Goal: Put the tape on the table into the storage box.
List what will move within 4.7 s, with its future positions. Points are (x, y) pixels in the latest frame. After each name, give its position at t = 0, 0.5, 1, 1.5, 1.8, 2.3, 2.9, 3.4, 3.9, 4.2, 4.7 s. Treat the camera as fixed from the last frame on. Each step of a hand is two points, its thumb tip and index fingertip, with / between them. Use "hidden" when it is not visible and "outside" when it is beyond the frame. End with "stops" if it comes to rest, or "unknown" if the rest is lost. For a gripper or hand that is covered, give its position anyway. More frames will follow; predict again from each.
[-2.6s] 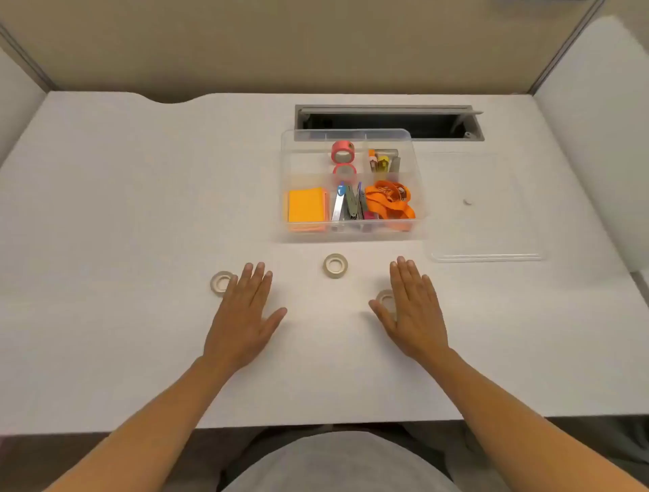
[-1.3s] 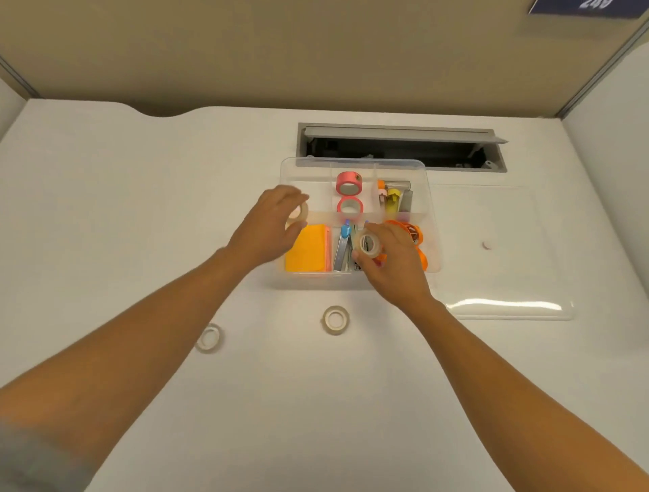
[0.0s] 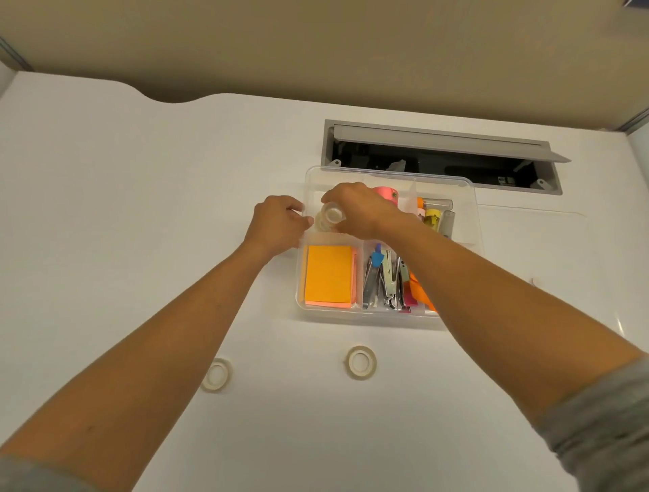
clear tape roll: (215, 374) (215, 374) (215, 374) (218, 374) (220, 373) (237, 391) (293, 268) (346, 193) (343, 197) (341, 199) hidden
clear tape roll: (360, 362) (360, 362) (360, 362) (360, 362) (358, 361) (352, 370) (370, 287) (377, 241) (372, 232) (367, 210) (331, 199)
left hand: (311, 217)/(302, 206) (312, 218)/(306, 207) (302, 199)/(291, 208) (249, 345)/(233, 316) (237, 392)/(226, 353) (253, 394)/(250, 363) (306, 275)/(305, 244) (348, 202)/(342, 176) (351, 202)/(340, 188) (333, 188)/(326, 177) (310, 206)/(301, 194)
right hand: (334, 226)/(323, 196) (328, 226)/(316, 205) (345, 219)/(324, 183) (359, 349)/(358, 319) (356, 387)/(358, 340) (343, 395)/(348, 350) (362, 303)/(372, 273) (370, 248)/(384, 222) (367, 237)/(379, 210) (357, 222)/(369, 191) (344, 210)/(326, 186)

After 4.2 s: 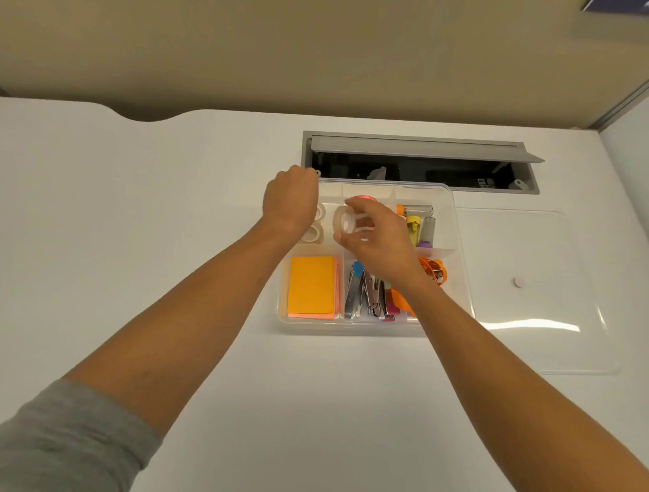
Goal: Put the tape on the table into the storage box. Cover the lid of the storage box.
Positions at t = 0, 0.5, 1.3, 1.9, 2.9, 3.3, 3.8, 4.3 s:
clear tape roll: (345, 220) (311, 210) (307, 207) stops
left hand: (311, 200)/(304, 189) (288, 219)/(279, 207) (287, 219)/(279, 205) (288, 219)/(280, 205) (287, 220)/(279, 206) (288, 219)/(279, 205) (284, 217)/(273, 211) (282, 276)/(261, 256)
right hand: (335, 233)/(346, 201) (325, 220)/(305, 198) (319, 226)/(310, 207) (314, 225)/(309, 208) (312, 222)/(315, 212) (306, 232)/(311, 211) (316, 223)/(318, 207) (480, 284)/(483, 287)

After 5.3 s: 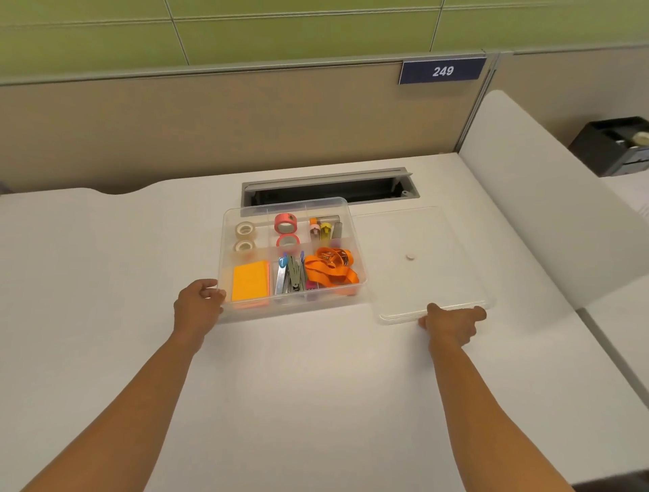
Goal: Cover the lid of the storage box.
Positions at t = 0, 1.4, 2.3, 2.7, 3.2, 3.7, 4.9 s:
clear plastic box lid: (419, 262) (280, 254) (291, 250) (291, 249) (292, 249) (292, 254) (293, 256)
left hand: (222, 292)/(216, 283) (180, 257)/(202, 254) (220, 277)/(219, 268) (221, 277)/(215, 269) (228, 264)/(214, 248) (246, 235)/(224, 222) (224, 212)/(232, 225)
right hand: (433, 312)/(465, 313) (359, 247)/(357, 251) (359, 245)/(362, 235) (355, 243)/(359, 233) (350, 237)/(360, 226) (326, 222)/(341, 205) (326, 222)/(341, 203)

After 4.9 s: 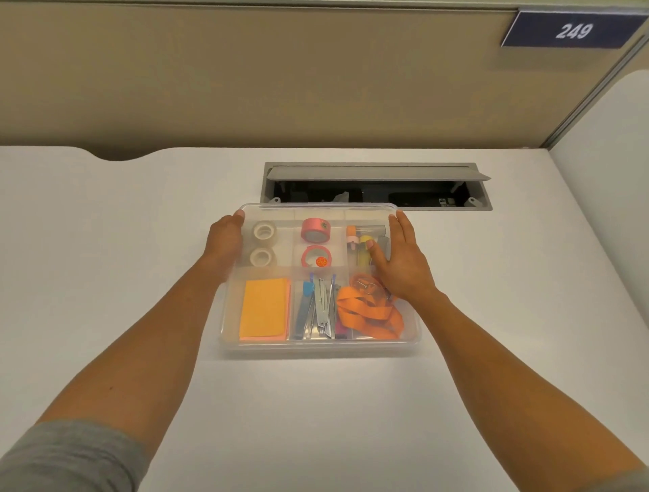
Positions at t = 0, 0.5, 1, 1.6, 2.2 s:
left hand: (239, 210)/(247, 226) (238, 209)/(245, 232) (223, 270)/(219, 288) (221, 295)/(230, 311) (216, 287)/(216, 304)
right hand: (370, 240)/(392, 213) (369, 240)/(392, 215) (414, 240)/(426, 231) (414, 280)/(407, 294) (412, 278)/(432, 272)

